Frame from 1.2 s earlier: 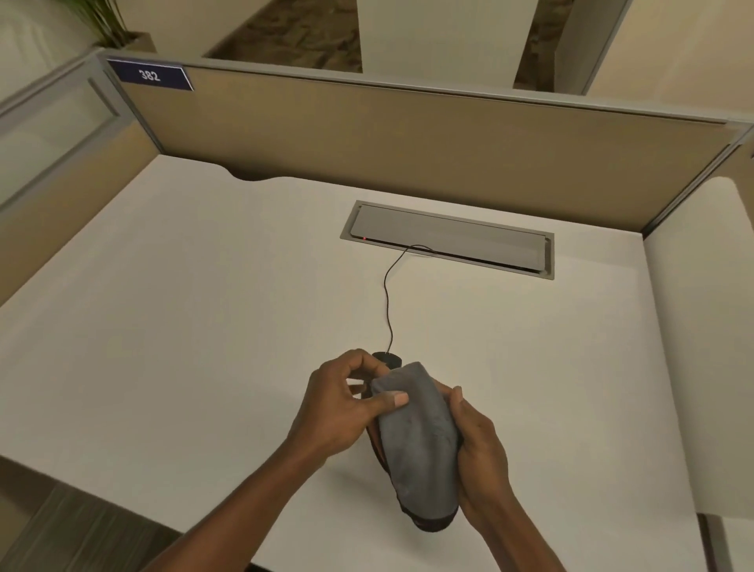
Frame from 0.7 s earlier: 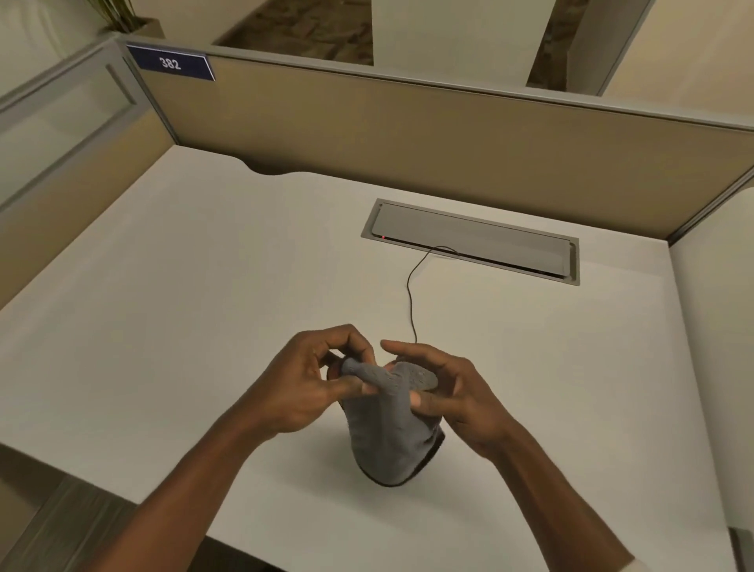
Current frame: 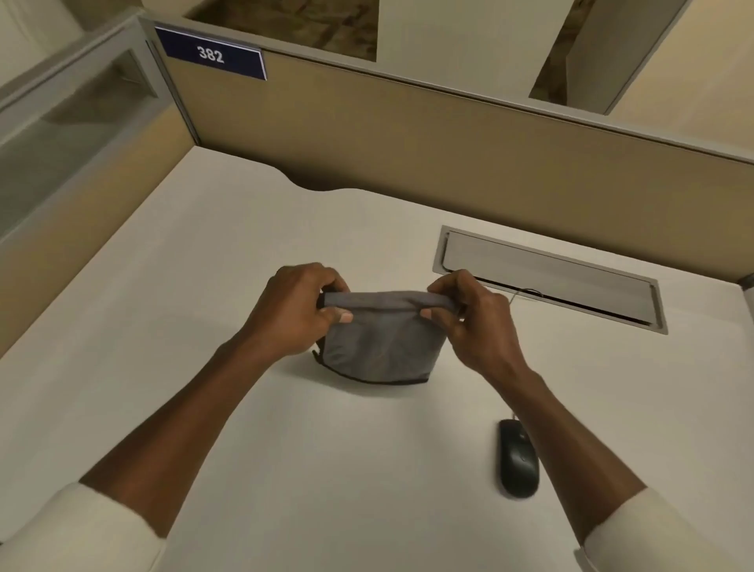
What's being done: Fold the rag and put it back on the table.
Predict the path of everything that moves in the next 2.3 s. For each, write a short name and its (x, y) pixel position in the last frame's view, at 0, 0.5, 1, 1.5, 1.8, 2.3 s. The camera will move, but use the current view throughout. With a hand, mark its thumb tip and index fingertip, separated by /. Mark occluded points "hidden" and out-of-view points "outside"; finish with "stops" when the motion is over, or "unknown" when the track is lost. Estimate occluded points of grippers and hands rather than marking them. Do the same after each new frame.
gray rag with black trim: (381, 337) (372, 265) (393, 247) stops
left hand: (348, 315)/(343, 303) (343, 227)/(335, 217) (376, 256)/(372, 210) (370, 276)/(383, 224) (374, 279)/(379, 230) (374, 281)/(379, 237)
right hand: (428, 308)/(436, 294) (420, 233)/(422, 221) (425, 242)/(430, 230) (395, 272)/(427, 236) (400, 274)/(426, 230) (403, 288)/(427, 262)

